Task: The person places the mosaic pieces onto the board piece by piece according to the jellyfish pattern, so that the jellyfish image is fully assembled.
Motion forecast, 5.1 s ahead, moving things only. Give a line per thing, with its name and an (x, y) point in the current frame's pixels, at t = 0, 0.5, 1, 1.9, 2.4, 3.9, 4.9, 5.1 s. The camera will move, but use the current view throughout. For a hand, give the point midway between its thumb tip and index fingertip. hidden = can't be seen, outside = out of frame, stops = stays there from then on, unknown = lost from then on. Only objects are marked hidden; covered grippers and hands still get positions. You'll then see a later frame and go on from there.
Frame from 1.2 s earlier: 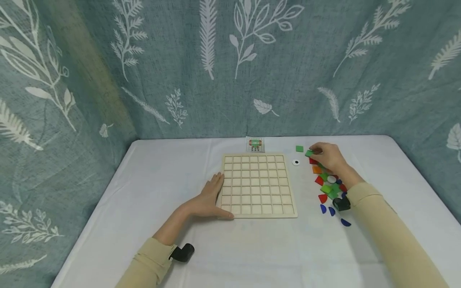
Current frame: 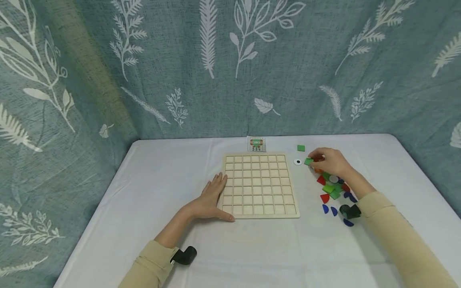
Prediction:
green square tile: (308, 162) (308, 162) (308, 162) (308, 162) (308, 162) (265, 166) stops
red quarter-circle tile: (319, 155) (318, 155) (305, 151) (273, 166) stops
green square tile: (301, 148) (301, 148) (301, 148) (301, 148) (301, 148) hidden (297, 150) (286, 149)
right hand: (298, 159) (305, 155) (292, 153) (263, 163) (296, 160) (275, 152) (288, 149) (277, 150)

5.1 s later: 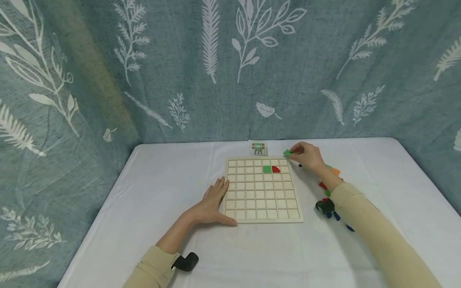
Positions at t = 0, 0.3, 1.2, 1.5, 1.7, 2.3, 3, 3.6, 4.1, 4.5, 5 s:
green square tile: (288, 153) (267, 164) (258, 169) stops
green square tile: (327, 168) (327, 168) (327, 168) (328, 167) (327, 168) (299, 160) (249, 170) stops
red quarter-circle tile: (316, 164) (316, 164) (316, 164) (316, 164) (316, 164) (316, 164) (316, 164) (311, 165) (308, 166) (306, 165) (259, 169)
right hand: (279, 154) (259, 163) (268, 161) (308, 167) (316, 168) (291, 162) (241, 171) (291, 157) (295, 165) (296, 164) (250, 169)

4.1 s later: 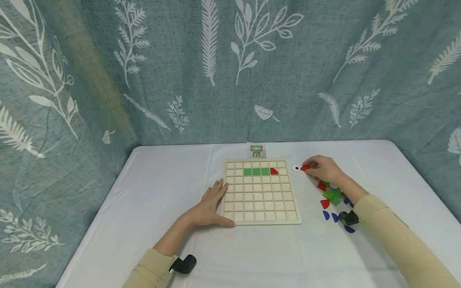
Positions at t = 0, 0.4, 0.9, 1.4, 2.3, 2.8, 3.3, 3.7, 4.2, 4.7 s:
red quarter-circle tile: (305, 168) (304, 167) (257, 171) (238, 173) stops
orange square tile: (318, 175) (318, 175) (318, 175) (318, 175) (318, 175) (311, 175) (288, 176) (275, 178) stops
right hand: (293, 167) (294, 166) (249, 171) (230, 173) (301, 168) (299, 175) (277, 175) (265, 178) (287, 166) (287, 170)

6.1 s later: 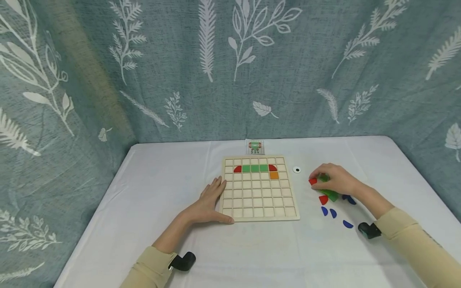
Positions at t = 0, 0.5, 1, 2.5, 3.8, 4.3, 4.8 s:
red quarter-circle tile: (313, 181) (299, 182) (274, 183) stops
lime green square tile: (324, 178) (324, 178) (324, 178) (315, 179) (266, 183) stops
right hand: (299, 182) (286, 182) (263, 182) (305, 177) (275, 179) (315, 190) (306, 188)

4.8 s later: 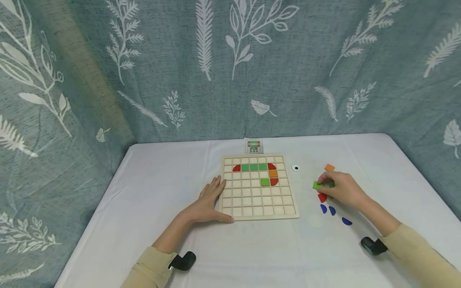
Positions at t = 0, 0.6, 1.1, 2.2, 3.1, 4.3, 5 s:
lime green square tile: (318, 186) (259, 184) stops
green square tile: (332, 194) (332, 194) (332, 194) (324, 190) (256, 183) (246, 183) (246, 183)
right hand: (305, 186) (251, 185) (251, 181) (312, 190) (249, 184) (314, 178) (315, 176)

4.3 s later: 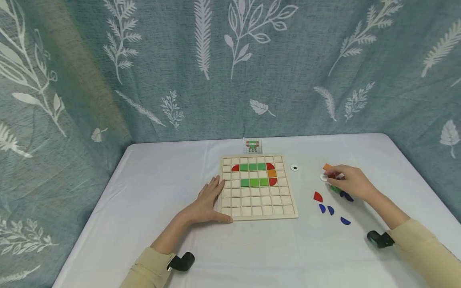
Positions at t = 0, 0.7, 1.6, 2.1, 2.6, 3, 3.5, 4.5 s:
red quarter-circle tile: (331, 175) (329, 176) (323, 178) (322, 179) (299, 175) (245, 181) (235, 183) (236, 183)
right hand: (313, 177) (313, 176) (312, 179) (310, 179) (288, 176) (236, 184) (228, 185) (282, 169)

